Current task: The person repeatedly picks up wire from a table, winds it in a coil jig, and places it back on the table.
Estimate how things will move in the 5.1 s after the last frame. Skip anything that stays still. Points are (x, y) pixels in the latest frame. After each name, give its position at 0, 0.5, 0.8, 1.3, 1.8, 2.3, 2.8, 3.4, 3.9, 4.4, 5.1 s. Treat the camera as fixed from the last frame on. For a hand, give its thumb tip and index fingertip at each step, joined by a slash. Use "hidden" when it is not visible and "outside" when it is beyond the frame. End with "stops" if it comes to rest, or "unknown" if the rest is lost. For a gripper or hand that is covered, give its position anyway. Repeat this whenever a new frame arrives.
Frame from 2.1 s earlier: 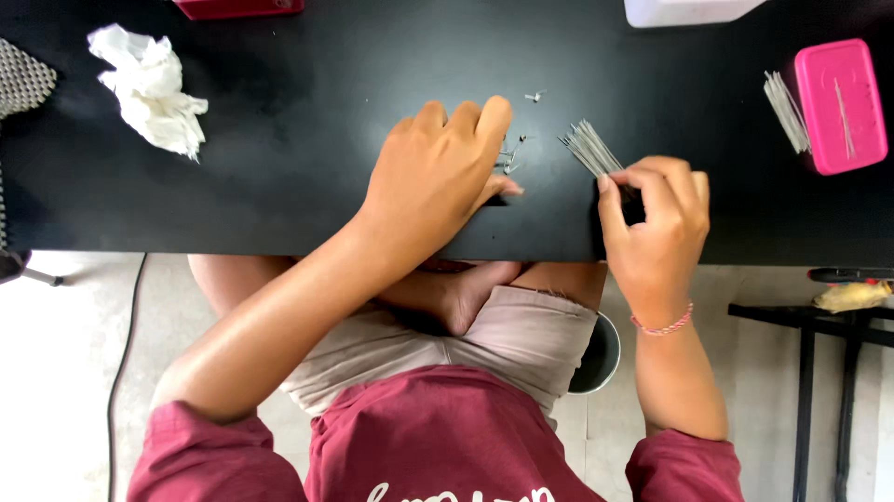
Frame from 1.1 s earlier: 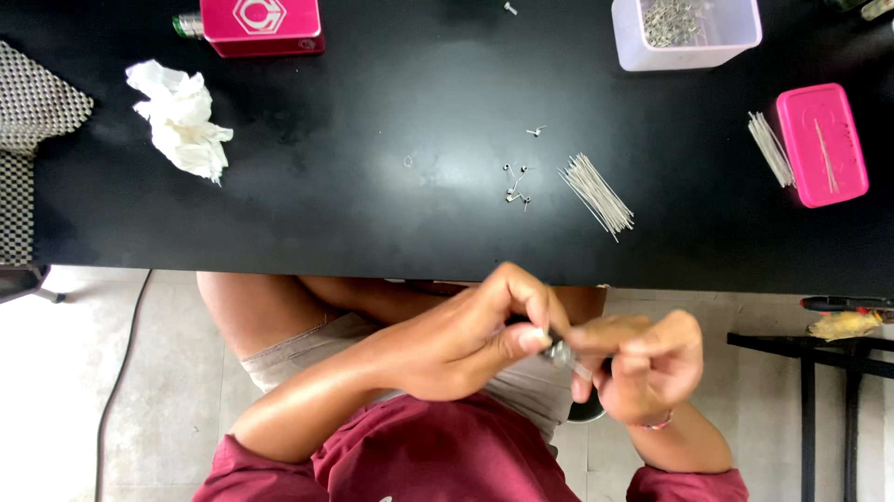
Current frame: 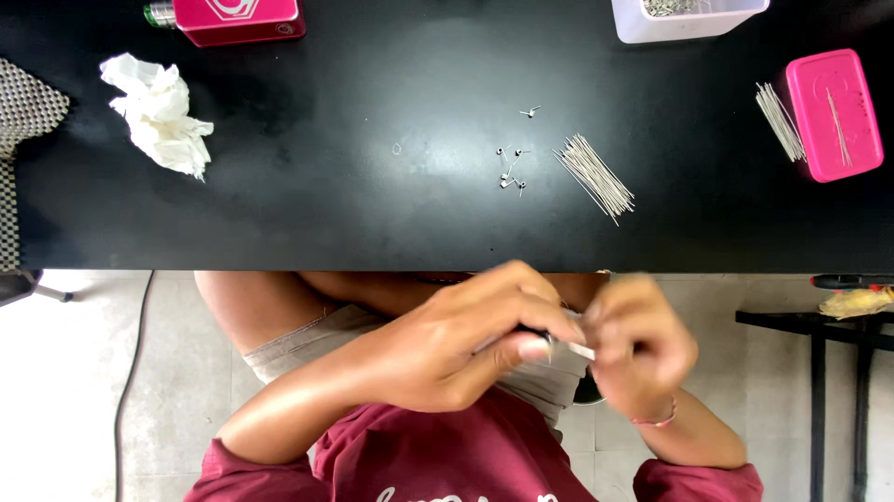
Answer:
black coil jig base with metal rod: (546, 337) (543, 322) (542, 320) (540, 318) (524, 303) (529, 308) (525, 307) (525, 313) (525, 315) (513, 300) (525, 310)
black coil jig winding cap: hidden (615, 325) (609, 329) (583, 327) (574, 320) (591, 325) (586, 321) (586, 329) (579, 337) (573, 319) (584, 330)
thin silver wire piece: hidden (575, 274) (570, 271) (570, 308) (571, 306) (572, 304) (567, 299) (549, 374) hidden hidden hidden
left hand: (537, 360)/(577, 352) (552, 336)/(564, 311) (552, 331)/(562, 313) (540, 312)/(556, 304) (517, 290)/(534, 298) (533, 294)/(562, 300) (519, 292)/(556, 301) (508, 310)/(555, 306) (520, 316)/(563, 308) (512, 304)/(546, 302) (522, 293)/(532, 312)
right hand: (602, 331)/(601, 342) (613, 337)/(623, 315) (599, 343)/(614, 326) (588, 284)/(599, 335) (592, 334)/(560, 297) (585, 335)/(600, 321) (583, 330)/(594, 317) (584, 340)/(595, 324) (601, 329)/(602, 312) (570, 333)/(567, 326) (569, 344)/(566, 291)

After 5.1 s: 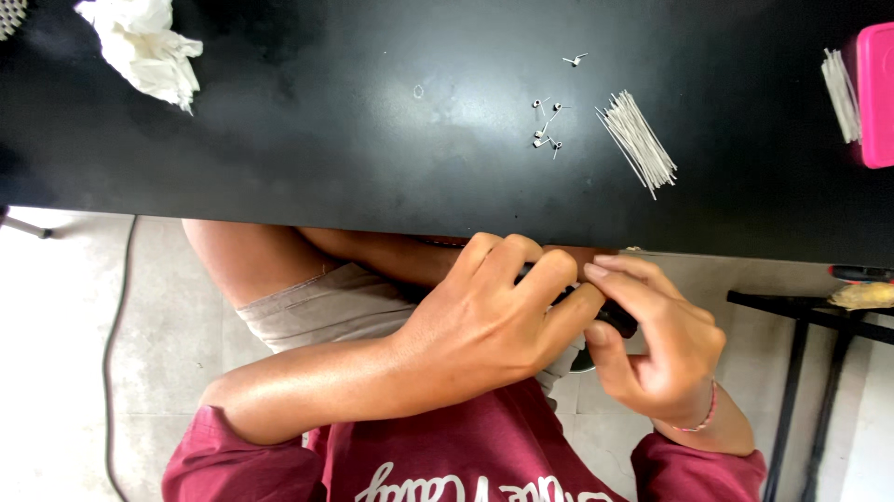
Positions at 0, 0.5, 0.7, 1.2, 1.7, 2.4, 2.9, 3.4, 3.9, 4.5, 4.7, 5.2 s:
black coil jig base with metal rod: (560, 294) (549, 288) (551, 292) (557, 303) (559, 304) (560, 306) (559, 305) (558, 305) (508, 290) (519, 206) (522, 182) (529, 128)
black coil jig winding cap: (617, 318) (598, 315) (597, 315) (611, 327) (590, 314) (605, 334) (600, 319) (614, 329) (622, 336) (665, 204) (670, 195) (658, 227)
left hand: (560, 276)/(566, 297) (539, 269)/(564, 285) (545, 279)/(546, 313) (566, 285)/(566, 298) (541, 274)/(560, 294) (567, 289)/(563, 313) (547, 275)/(557, 297) (552, 283)/(562, 305) (598, 351)/(603, 330) (540, 217)/(520, 167) (540, 170)/(499, 108) (576, 181)/(588, 110)
right hand: (602, 333)/(598, 273) (578, 321)/(599, 318) (606, 318)/(614, 277) (599, 329)/(589, 274) (594, 324)/(603, 329) (601, 338)/(588, 271) (591, 328)/(618, 305) (597, 340)/(594, 282) (632, 310)/(576, 271) (641, 174)/(649, 164) (654, 158)/(657, 167) (648, 172)/(647, 194)

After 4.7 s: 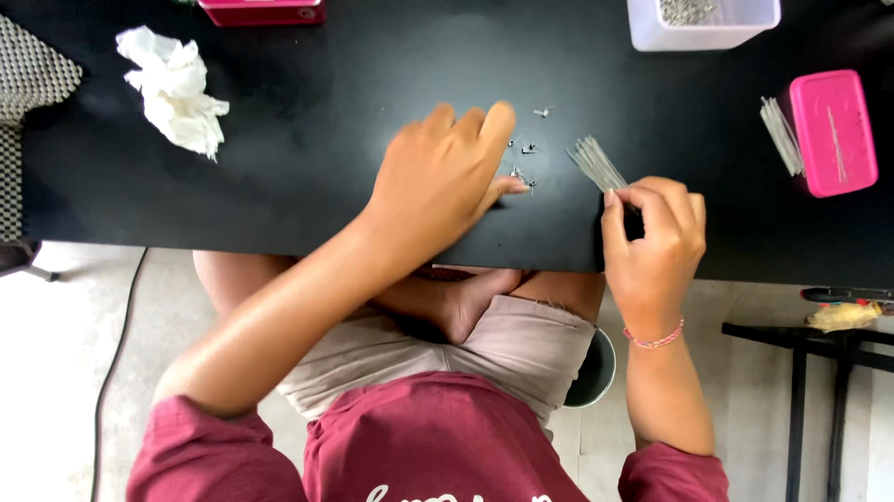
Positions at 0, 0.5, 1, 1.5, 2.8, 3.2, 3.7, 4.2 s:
black coil jig base with metal rod: (497, 211) (503, 167) (525, 168) (552, 310) (543, 310) (548, 322) (560, 327) (534, 302)
black coil jig winding cap: (633, 223) (621, 249) (615, 271) (607, 343) (614, 287) (619, 327) (600, 334) (590, 323)
thin silver wire piece: hidden (575, 197) (569, 236) hidden (583, 281) (587, 276) (588, 278) hidden
left hand: (519, 203)/(479, 151) (546, 210)/(550, 152) (557, 215)/(559, 188) (539, 314)/(534, 300) (545, 330)/(574, 308) (556, 331)/(570, 309) (565, 333)/(583, 311) (564, 310)/(567, 299)
right hand: (617, 191)/(619, 199) (608, 202)/(609, 221) (597, 227)/(601, 248) (644, 334)/(640, 329) (627, 282)/(635, 282) (619, 340)/(631, 313) (590, 345)/(617, 323) (578, 274)/(595, 339)

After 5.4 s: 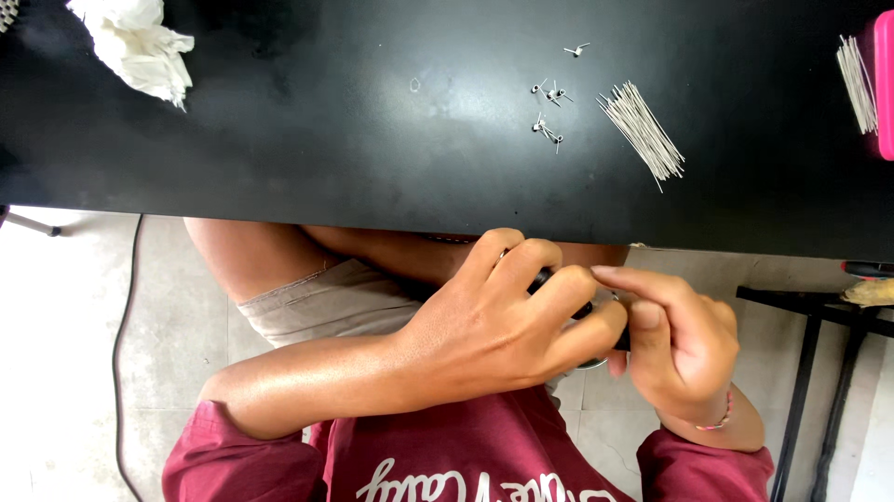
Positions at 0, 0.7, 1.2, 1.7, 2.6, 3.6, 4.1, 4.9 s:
black coil jig base with metal rod: (545, 280) (560, 292) (538, 285) (565, 300) (570, 308) (566, 301) (547, 219) (525, 120)
black coil jig winding cap: (622, 336) (614, 312) (627, 336) (620, 329) (615, 341) (623, 325) (631, 335) (678, 191)
thin silver wire piece: (615, 296) (601, 334) (603, 299) (600, 344) hidden hidden (635, 302) (616, 115)
left hand: (605, 299)/(585, 310) (571, 278)/(583, 291) (584, 295)/(583, 312) (561, 277)/(580, 300) (595, 297)/(586, 309) (559, 281)/(577, 295) (602, 347)/(607, 334) (563, 147)/(503, 114)
right hand: (646, 302)/(605, 274) (593, 324)/(619, 319) (643, 341)/(619, 270) (620, 357)/(617, 285) (634, 332)/(595, 258) (607, 338)/(611, 281) (657, 328)/(609, 265) (673, 148)/(668, 161)

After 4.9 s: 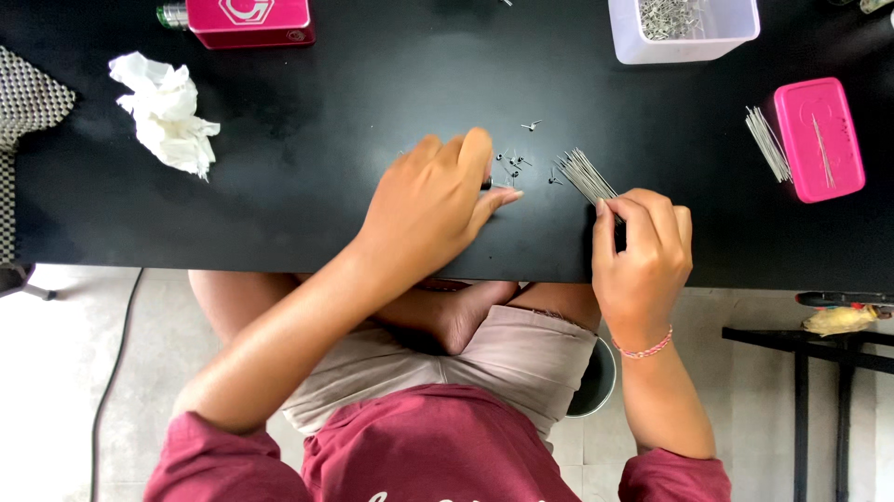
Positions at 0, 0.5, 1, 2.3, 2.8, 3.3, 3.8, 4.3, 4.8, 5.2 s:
black coil jig base with metal rod: (487, 183) (529, 204) (546, 342) (537, 322) (540, 330) (524, 325) (511, 315) (497, 305) (503, 307) (502, 312)
black coil jig winding cap: (619, 234) (637, 304) (597, 362) (612, 320) (610, 337) (590, 339) (576, 341) (582, 351) (583, 356) (585, 346)
thin silver wire piece: hidden (570, 260) hidden (570, 275) (571, 284) (565, 279) hidden hidden hidden hidden
left hand: (521, 202)/(468, 178) (537, 236)/(535, 237) (528, 336)/(523, 328) (538, 333)/(556, 308) (548, 341)/(561, 323) (548, 343)/(566, 324) (549, 321)/(530, 325) (526, 303)/(550, 314) (543, 317)/(530, 338) (527, 314)/(535, 330)
right hand: (611, 200)/(608, 211) (593, 273)/(598, 281) (621, 351)/(642, 342) (618, 333)/(615, 301) (610, 346)/(606, 329) (575, 351)/(602, 324) (564, 294)/(578, 352) (582, 365)/(593, 341) (604, 332)/(581, 298) (581, 358)/(567, 311)

